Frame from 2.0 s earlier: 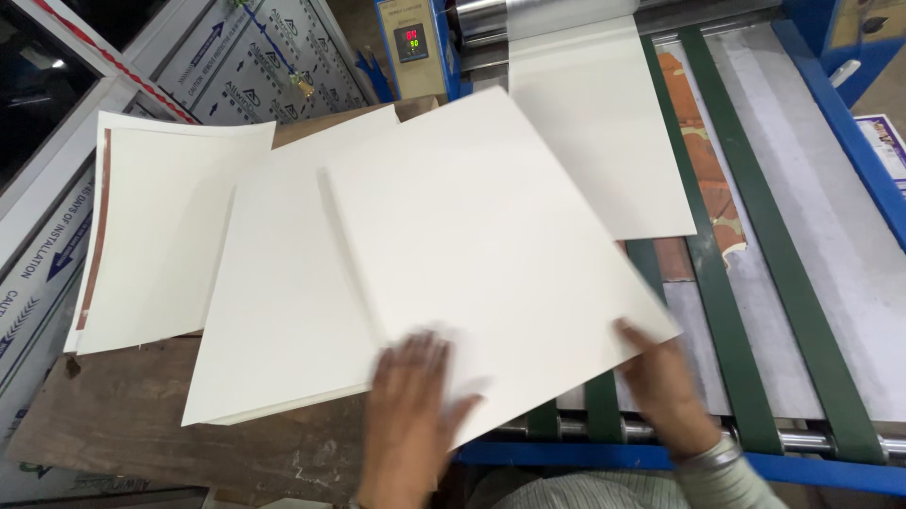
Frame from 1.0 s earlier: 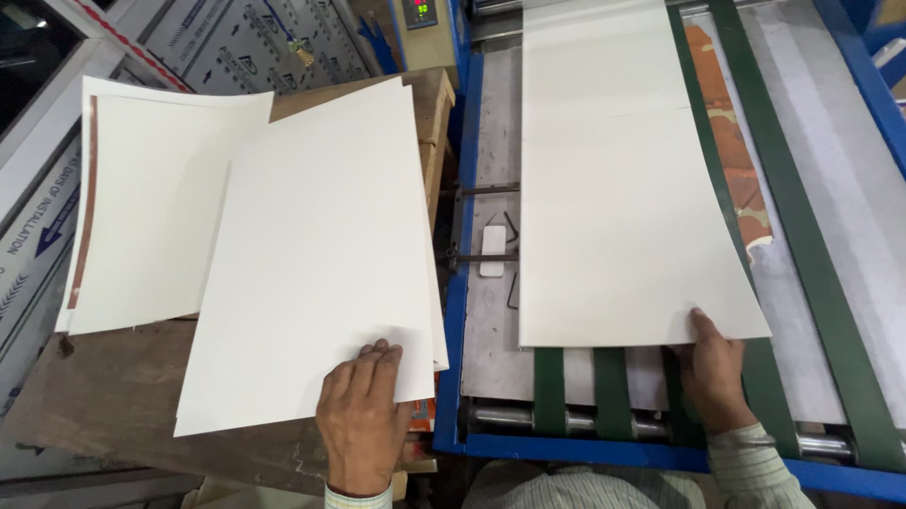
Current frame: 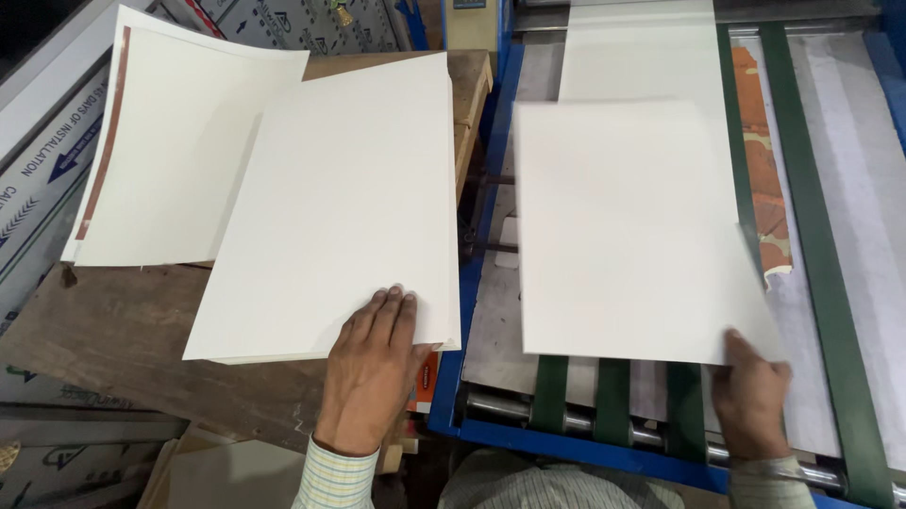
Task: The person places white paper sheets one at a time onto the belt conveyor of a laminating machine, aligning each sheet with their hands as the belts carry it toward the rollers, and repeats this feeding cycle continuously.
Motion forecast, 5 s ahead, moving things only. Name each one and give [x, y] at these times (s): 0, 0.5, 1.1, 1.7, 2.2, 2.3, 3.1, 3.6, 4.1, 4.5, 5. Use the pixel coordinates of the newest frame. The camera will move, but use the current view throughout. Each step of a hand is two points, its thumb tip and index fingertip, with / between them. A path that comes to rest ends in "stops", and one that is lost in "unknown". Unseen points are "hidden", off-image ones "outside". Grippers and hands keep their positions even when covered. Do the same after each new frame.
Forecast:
white paper sheet: [634, 226] [653, 279] [633, 109] [633, 109] [633, 109] [633, 109] hidden hidden hidden hidden hidden
white paper sheet: [343, 209] [348, 214] [339, 211] [573, 224] [642, 289] [646, 279] [640, 69] [640, 69] [640, 69] hidden hidden
white paper sheet: hidden hidden hidden [338, 208] [342, 210] [341, 210] [395, 222] [620, 218] [647, 287] [645, 222] [632, 82]
white paper sheet: hidden hidden hidden hidden hidden hidden hidden [344, 206] [346, 209] [344, 211] [449, 226]
left hand: [426, 347]/[405, 297] [400, 361]/[405, 322] [367, 341]/[374, 301] [448, 354]/[415, 298] [400, 352]/[408, 316] [403, 353]/[407, 317] [474, 357]/[472, 309] [444, 352]/[416, 297] [407, 361]/[417, 320] [416, 373]/[417, 321] [565, 399]/[544, 337]
right hand: [731, 334]/[730, 337] [736, 408]/[747, 412] [635, 342]/[613, 336] [697, 321]/[696, 313] [748, 426]/[758, 408] [747, 415]/[754, 402] [604, 361]/[578, 344] [730, 332]/[732, 331] [741, 418]/[751, 411] [698, 323]/[688, 316] [585, 367]/[568, 343]

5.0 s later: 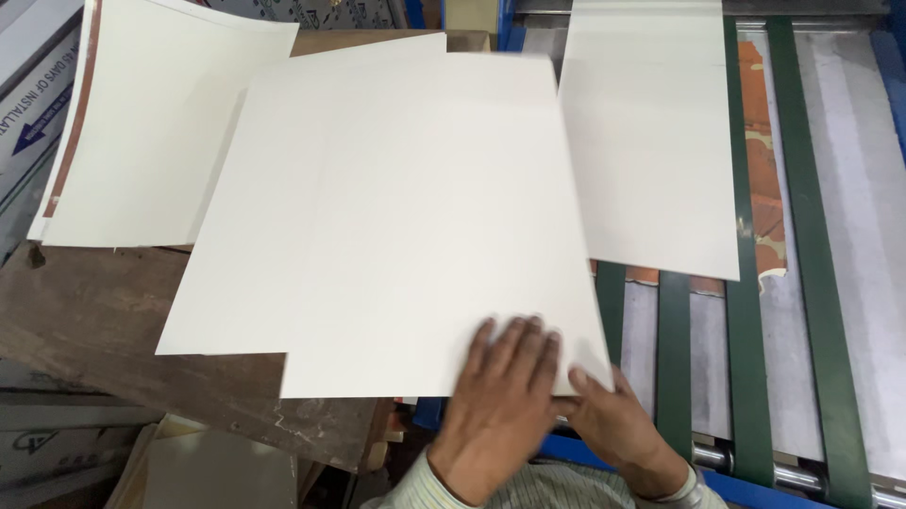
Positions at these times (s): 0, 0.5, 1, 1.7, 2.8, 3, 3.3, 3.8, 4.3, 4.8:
white paper sheet: [442, 219] [651, 247] [643, 261] [637, 171] [637, 171] hidden hidden hidden hidden hidden
white paper sheet: [262, 205] [262, 205] [330, 201] [393, 209] [643, 266] [642, 233] [639, 195] [639, 195] [639, 195] hidden
white paper sheet: hidden hidden hidden hidden [329, 198] [327, 201] [314, 202] [495, 221] [644, 276] [636, 230]
white paper sheet: hidden hidden hidden hidden hidden hidden hidden [279, 207] [317, 205] [316, 204]
left hand: [556, 403]/[537, 338] [409, 345]/[403, 301] [389, 357]/[401, 315] [485, 369]/[485, 316] [381, 354]/[395, 316] [390, 359]/[398, 316] [354, 339]/[358, 294] [531, 392]/[501, 326] [407, 344]/[403, 308] [407, 356]/[404, 316]
right hand: [576, 367]/[559, 341] [752, 365]/[760, 352] [735, 389]/[744, 382] [584, 373]/[554, 344] [744, 391]/[745, 383] [725, 334]/[726, 326] [651, 334]/[631, 330] [642, 322]/[639, 296] [738, 401]/[752, 382] [711, 328]/[721, 319]

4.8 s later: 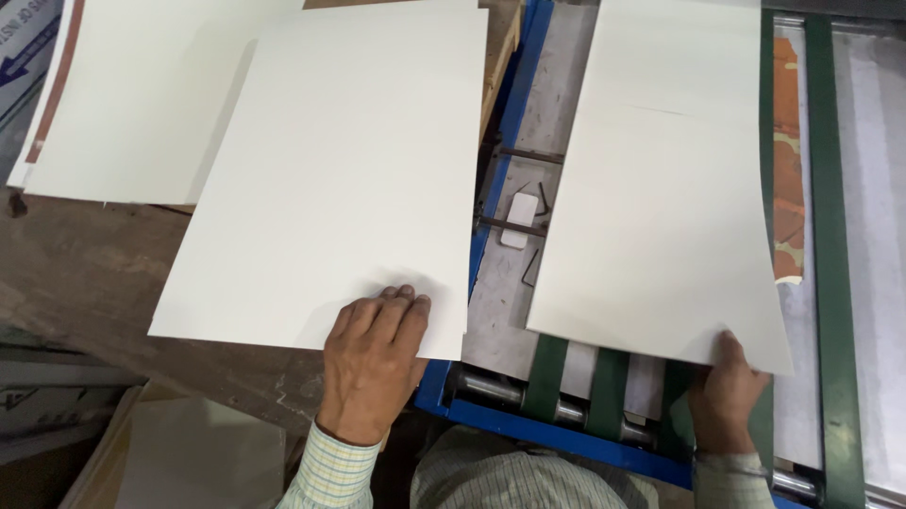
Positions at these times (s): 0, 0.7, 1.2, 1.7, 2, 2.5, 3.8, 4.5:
white paper sheet: [658, 226] [678, 69] [678, 69] [678, 69] hidden hidden hidden hidden
white paper sheet: [340, 173] [473, 202] [680, 259] [661, 250] [666, 208] [692, 149] hidden hidden
white paper sheet: hidden [267, 178] [267, 178] [347, 167] [341, 175] [477, 199] [664, 211] [695, 115]
white paper sheet: hidden hidden hidden hidden hidden [271, 171] [343, 177] [585, 213]
left hand: [421, 340]/[422, 299] [579, 406]/[561, 337] [440, 333]/[430, 282] [420, 340]/[427, 297] [416, 347]/[419, 292] [581, 406]/[561, 334] [392, 346]/[401, 294] [474, 355]/[446, 294]
right hand: [724, 331]/[733, 323] [612, 349]/[595, 321] [760, 379]/[772, 362] [731, 375]/[750, 379] [693, 317]/[675, 308] [613, 347]/[599, 315] [692, 324]/[673, 316] [699, 322]/[699, 302]

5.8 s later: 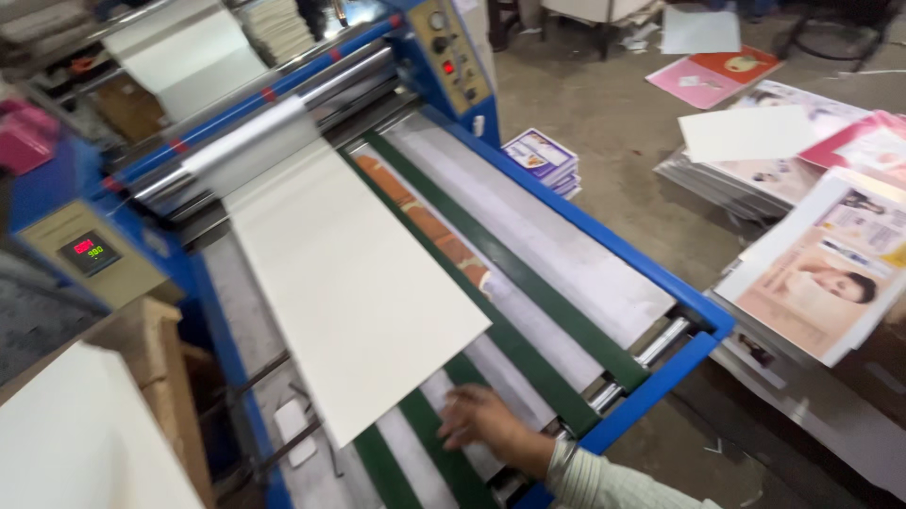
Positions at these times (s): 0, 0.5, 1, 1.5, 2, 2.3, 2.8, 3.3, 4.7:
white paper sheet: hidden [229, 406] [395, 374] [353, 341] [162, 428] [162, 428] [162, 428] hidden hidden
white paper sheet: hidden hidden hidden outside outside [207, 499] [432, 356] [369, 329] [222, 297]
white paper sheet: hidden hidden hidden hidden hidden outside outside outside [385, 392]
right hand: [440, 399]/[433, 395] [397, 438]/[382, 429] [536, 374]/[532, 365] [483, 334]/[495, 334] [396, 493]/[378, 498] [413, 434]/[406, 411] [539, 374]/[543, 346] [463, 356]/[457, 343] [552, 387]/[553, 366]

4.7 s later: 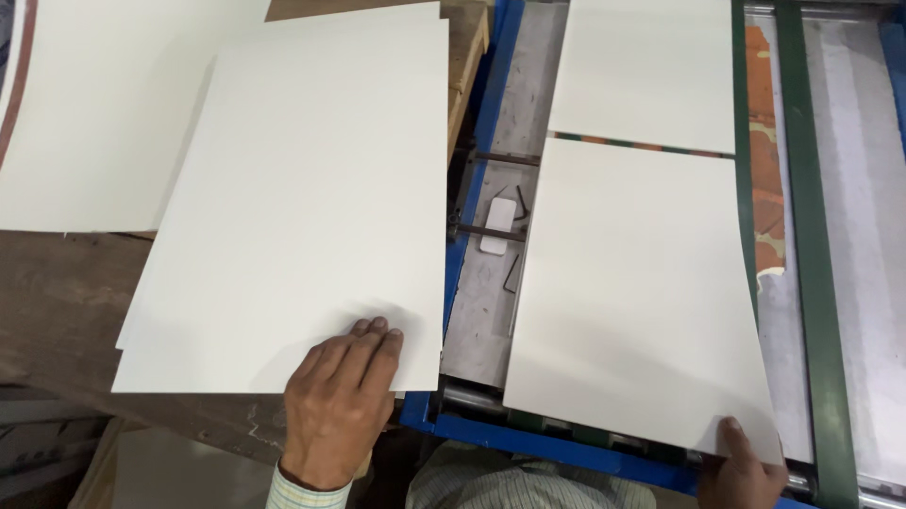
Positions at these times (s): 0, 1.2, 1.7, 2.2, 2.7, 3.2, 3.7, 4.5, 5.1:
white paper sheet: [637, 283] [627, 117] [627, 117] hidden hidden hidden hidden hidden hidden
white paper sheet: [304, 205] [524, 226] [638, 285] [641, 219] [631, 69] [631, 69] [631, 69] hidden hidden
white paper sheet: hidden [279, 207] [305, 205] [305, 210] [370, 209] [610, 212] [638, 269] [636, 64] [636, 64]
white paper sheet: hidden hidden hidden hidden hidden [306, 192] [307, 209] [340, 211] [642, 228]
left hand: [377, 364]/[392, 331] [472, 385]/[444, 326] [394, 354]/[402, 330] [384, 368]/[397, 327] [470, 382]/[478, 321] [405, 359]/[393, 311] [392, 365]/[397, 332] [432, 385]/[444, 326] [389, 357]/[396, 317]
right hand: [731, 414]/[744, 399] [663, 325]/[666, 300] [724, 414]/[742, 399] [698, 316]/[694, 304] [582, 373]/[551, 346] [726, 331]/[726, 319] [737, 408]/[745, 393] [582, 378]/[548, 352] [735, 350]/[743, 336]

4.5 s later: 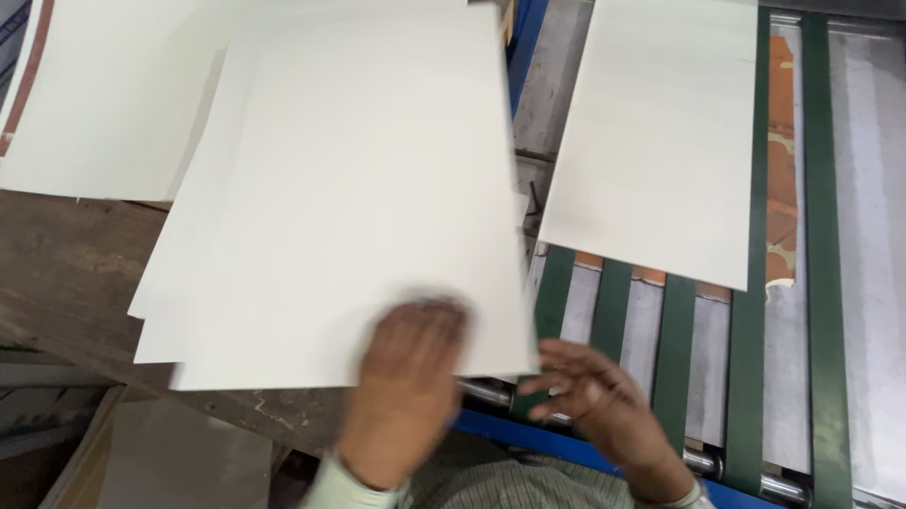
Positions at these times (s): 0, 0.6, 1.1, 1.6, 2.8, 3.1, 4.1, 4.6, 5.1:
white paper sheet: [361, 191] [656, 230] [651, 252] [656, 184] [656, 184] hidden hidden hidden hidden
white paper sheet: hidden [324, 183] [325, 193] [320, 195] [650, 269] [656, 225] [665, 71] [665, 71] hidden
white paper sheet: hidden hidden hidden hidden [328, 188] [327, 193] [650, 234] [648, 267] [655, 194]
left hand: [441, 371]/[458, 313] [399, 341]/[408, 301] [411, 376]/[402, 309] [355, 368]/[373, 309] [398, 351]/[401, 300] [395, 347]/[406, 307] [418, 333]/[396, 273] [395, 332]/[404, 313] [371, 354]/[390, 311]
right hand: [588, 375]/[555, 347] [740, 357]/[749, 344] [735, 393]/[741, 380] [645, 331]/[624, 322] [715, 403]/[736, 396] [703, 331]/[706, 314] [736, 356]/[738, 340] [723, 409]/[737, 396] [656, 331]/[634, 324]

